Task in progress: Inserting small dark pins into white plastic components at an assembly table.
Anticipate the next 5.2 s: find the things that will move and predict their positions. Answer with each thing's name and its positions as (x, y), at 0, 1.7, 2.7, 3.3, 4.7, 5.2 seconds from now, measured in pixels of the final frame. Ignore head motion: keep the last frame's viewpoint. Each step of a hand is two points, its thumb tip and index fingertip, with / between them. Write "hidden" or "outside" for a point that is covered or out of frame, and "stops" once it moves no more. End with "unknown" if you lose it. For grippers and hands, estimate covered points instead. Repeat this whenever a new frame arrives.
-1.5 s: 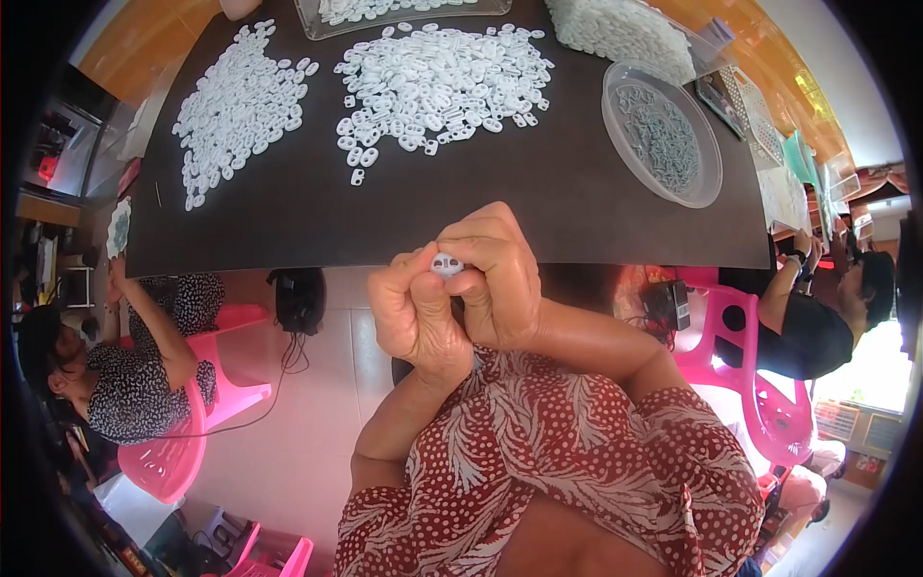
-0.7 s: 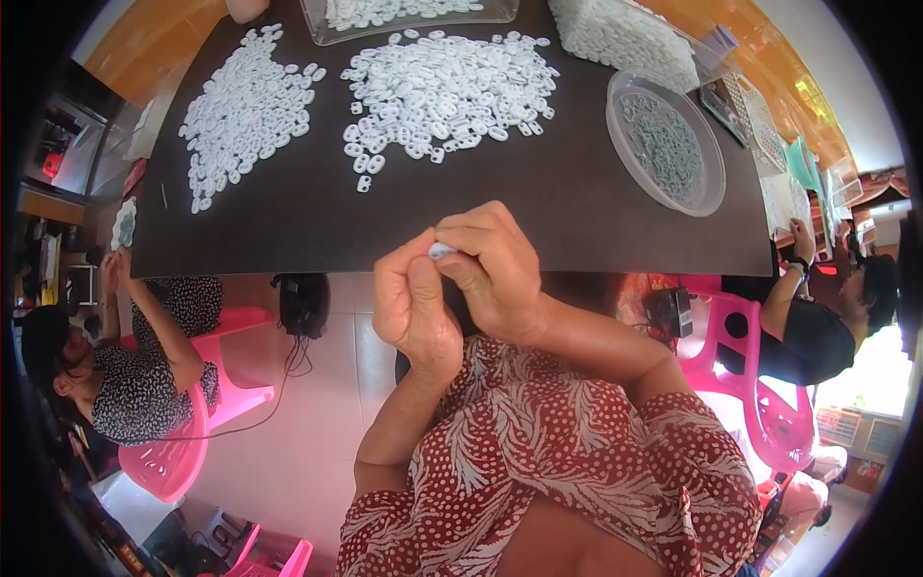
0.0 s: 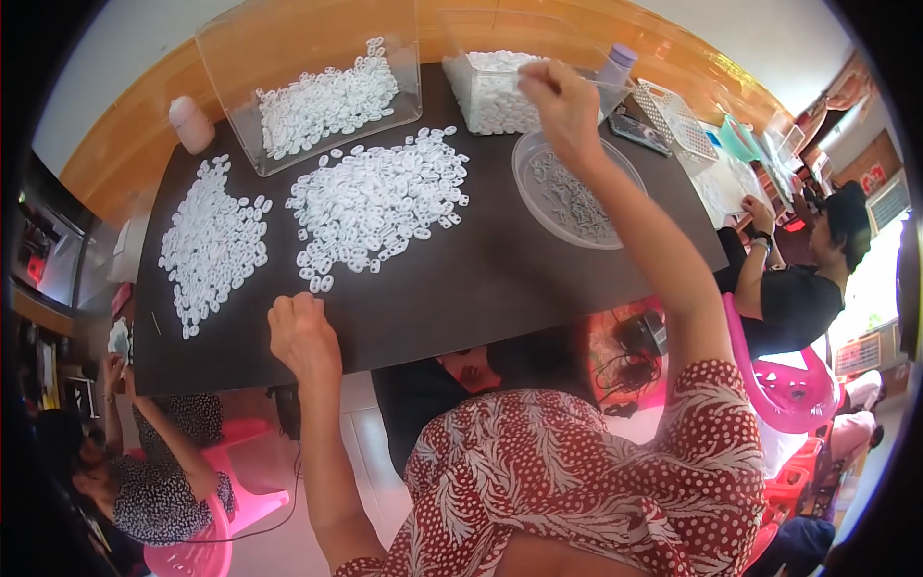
left hand: (317, 302)/(311, 305) (393, 331)/(390, 325) (420, 282)/(417, 265) (396, 276)/(390, 277) (402, 278)/(400, 270) (405, 295)/(401, 295)
right hand: (526, 81)/(528, 71) (546, 196)/(543, 190) (439, 270)/(439, 275) (404, 277)/(404, 276) (412, 268)/(413, 256) (420, 294)/(416, 287)

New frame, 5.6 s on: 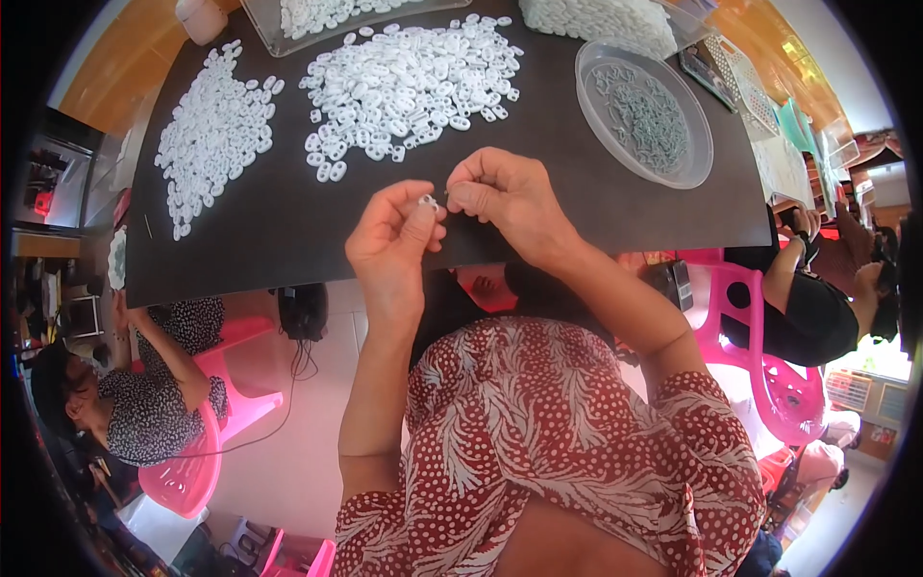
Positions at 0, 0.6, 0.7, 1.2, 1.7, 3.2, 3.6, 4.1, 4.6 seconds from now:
white two-hole plastic insert: (427, 202) (423, 210) (421, 211) (422, 215) (415, 214) (416, 210) (414, 208) (442, 220) (430, 222)
small dark metal spring pin: (446, 193) (436, 208) (435, 211) (432, 217) (423, 213) (426, 205) (425, 203) (444, 209) (433, 211)
white oval plastic housing: (460, 123) (460, 123) (460, 123) (460, 123) (460, 123) (460, 149) (477, 152) (445, 188) (436, 194)
left hand: (427, 203)/(428, 189) (424, 210)/(423, 198) (426, 212)/(426, 203) (422, 219)/(424, 212) (417, 215)/(418, 206) (416, 212)/(411, 198) (415, 210)/(411, 194) (435, 218)/(436, 205) (424, 219)/(426, 209)
right hand: (458, 193)/(457, 195) (451, 203)/(452, 202) (450, 205)/(449, 204) (444, 213)/(441, 213) (435, 207)/(433, 214) (486, 141)/(466, 140) (481, 161)/(479, 147) (453, 178)/(452, 180) (446, 186)/(446, 186)

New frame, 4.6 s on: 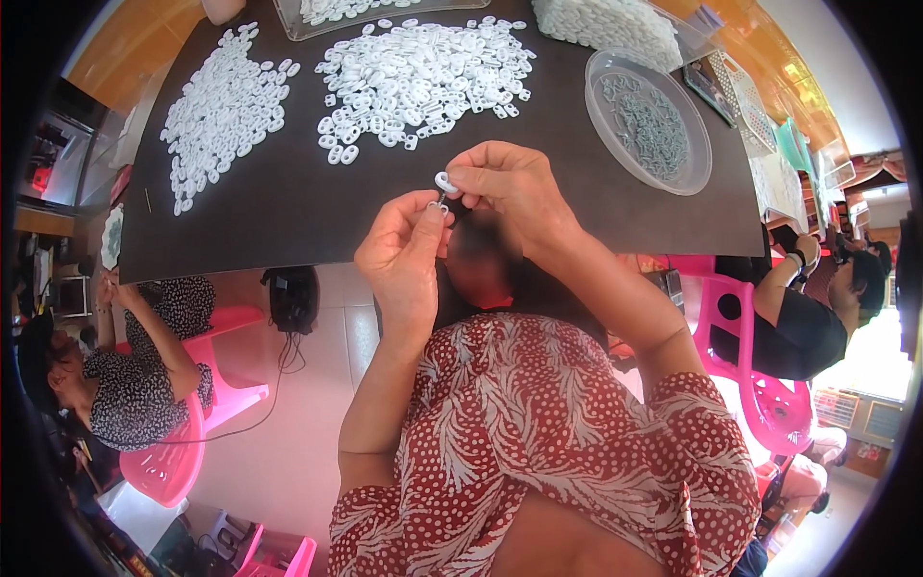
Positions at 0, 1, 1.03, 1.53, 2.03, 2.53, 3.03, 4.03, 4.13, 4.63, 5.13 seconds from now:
white two-hole plastic insert: (438, 208) (434, 210) (434, 209) (432, 206) (434, 207) (433, 210) (436, 214) (436, 227) stops
white oval plastic housing: (446, 182) (437, 190) (436, 190) (432, 194) (433, 197) (430, 197) (433, 202) (434, 218) (434, 219) (440, 229) (438, 227)
left hand: (432, 205)/(434, 195) (433, 210)/(425, 187) (433, 211)/(425, 187) (429, 205)/(421, 182) (435, 209)/(427, 181) (424, 207)/(423, 183) (418, 208)/(421, 188) (413, 233)/(419, 211) (413, 234)/(419, 212) (421, 240)/(424, 221) (422, 235)/(427, 227)

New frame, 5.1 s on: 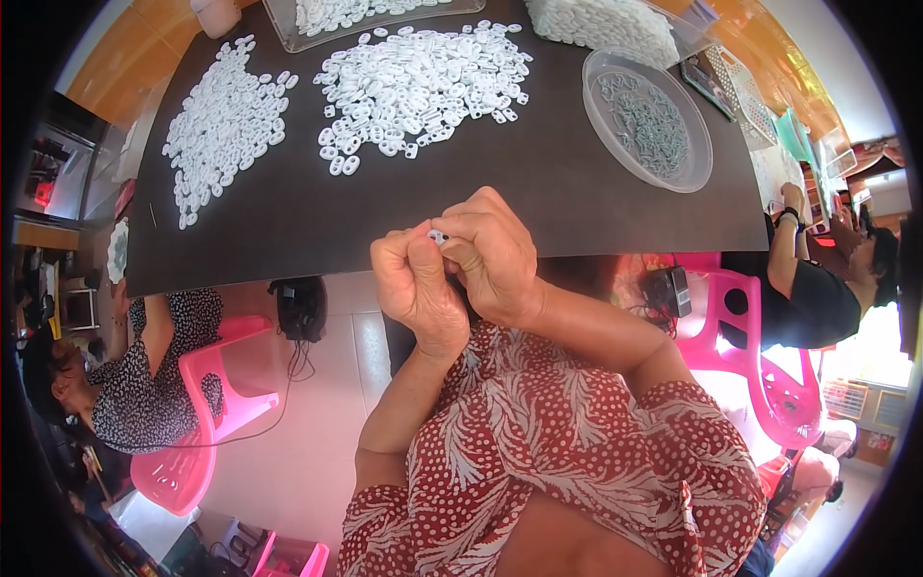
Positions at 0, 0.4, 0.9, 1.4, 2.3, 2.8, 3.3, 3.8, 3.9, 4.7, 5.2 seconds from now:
white two-hole plastic insert: (438, 241) (462, 177) hidden hidden hidden hidden hidden hidden hidden hidden hidden
white oval plastic housing: (438, 235) (463, 171) outside hidden hidden hidden hidden hidden hidden hidden hidden
white two-hole plastic insert: hidden hidden hidden hidden (460, 213) (464, 198) (468, 199) (449, 203) (448, 204) (443, 211) (430, 207)
small dark metal spring pin: hidden hidden hidden hidden hidden hidden hidden (462, 204) (461, 205) (452, 212) (439, 207)
left hand: (423, 243)/(428, 235) (410, 204)/(408, 185) (423, 171)/(417, 172) (417, 172)/(419, 164) (452, 210)/(453, 201) (456, 194)/(458, 190) (461, 197)/(462, 190) (447, 202)/(450, 193) (444, 203)/(451, 196) (442, 215)/(448, 205) (429, 210)/(434, 200)
right hand: (447, 237)/(444, 219) (474, 177)/(477, 166) outside outside (609, 111)/(610, 110) (619, 109)/(619, 103) (596, 140)/(590, 128) (477, 203)/(472, 197) (474, 206)/(471, 198) (460, 214)/(456, 201) (449, 205)/(446, 195)

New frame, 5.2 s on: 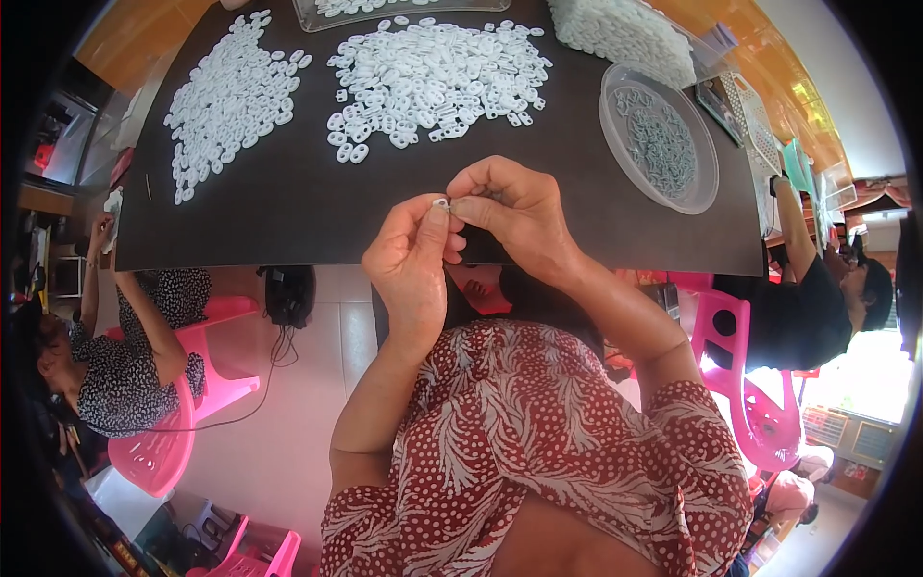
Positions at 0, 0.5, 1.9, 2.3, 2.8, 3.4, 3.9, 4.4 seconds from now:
white two-hole plastic insert: (440, 205) (444, 207) (433, 206) (422, 210) (410, 222) (400, 206) (418, 208) (420, 213)
small dark metal spring pin: (448, 206) hidden hidden (435, 210) (423, 219) (413, 202) (431, 205) (430, 206)
white oval plastic housing: (398, 140) (398, 140) (398, 140) (398, 140) (373, 159) (425, 177) (440, 191) (440, 196)
left hand: (438, 208)/(444, 198) (443, 211)/(447, 201) (432, 214)/(432, 198) (421, 218)/(420, 197) (406, 229)/(407, 207) (398, 210)/(398, 190) (418, 213)/(414, 194) (420, 215)/(416, 202)
right hand: (460, 205)/(457, 195) (462, 204)/(459, 196) (458, 200)/(457, 202) (443, 144)/(415, 136) (387, 164)/(383, 154) (433, 176)/(427, 173) (452, 190)/(441, 185) (456, 196)/(445, 189)

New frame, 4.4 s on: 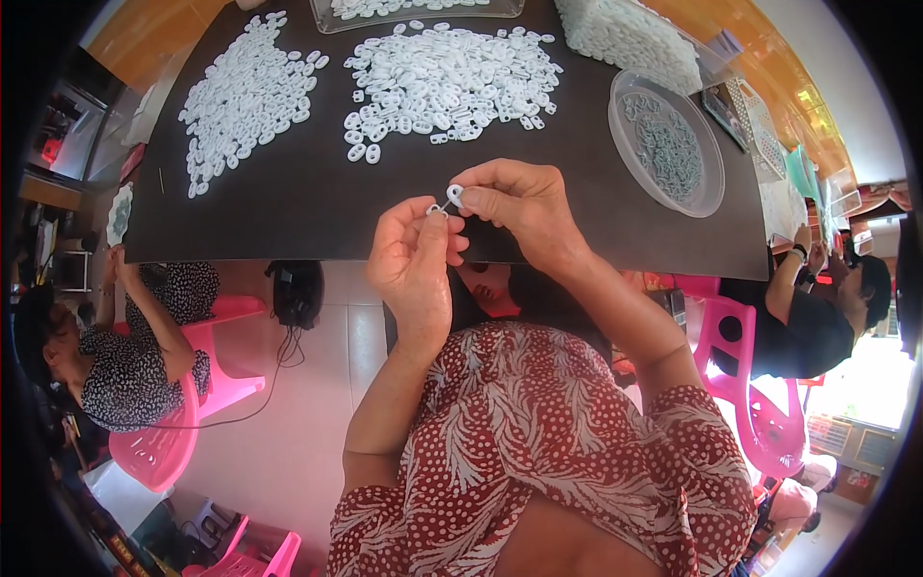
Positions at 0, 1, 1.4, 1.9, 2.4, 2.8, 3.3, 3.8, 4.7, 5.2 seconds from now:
white two-hole plastic insert: (436, 211) (437, 214) (441, 212) (442, 215) (450, 215) (452, 216) (450, 222) (445, 228) (444, 239) (441, 243)
white oval plastic housing: (456, 195) (447, 199) (444, 206) (445, 209) (454, 207) (455, 205) (449, 212) (445, 218) (446, 229) (442, 234)
left hand: (436, 213)/(432, 201) (438, 217)/(434, 204) (443, 214)/(435, 198) (440, 214)/(438, 192) (440, 210)/(441, 189) (438, 211)/(442, 193) (433, 217)/(435, 194) (422, 225)/(428, 204) (422, 235)/(428, 220) (418, 243)/(422, 228)
right hand: (471, 195)/(460, 189) (464, 198)/(454, 192) (465, 205)/(455, 195) (465, 216)/(456, 198) (466, 224)/(458, 191) (468, 224)/(461, 194) (459, 232)/(456, 200) (453, 235)/(450, 205) (450, 245)/(451, 217) (447, 252)/(449, 225)

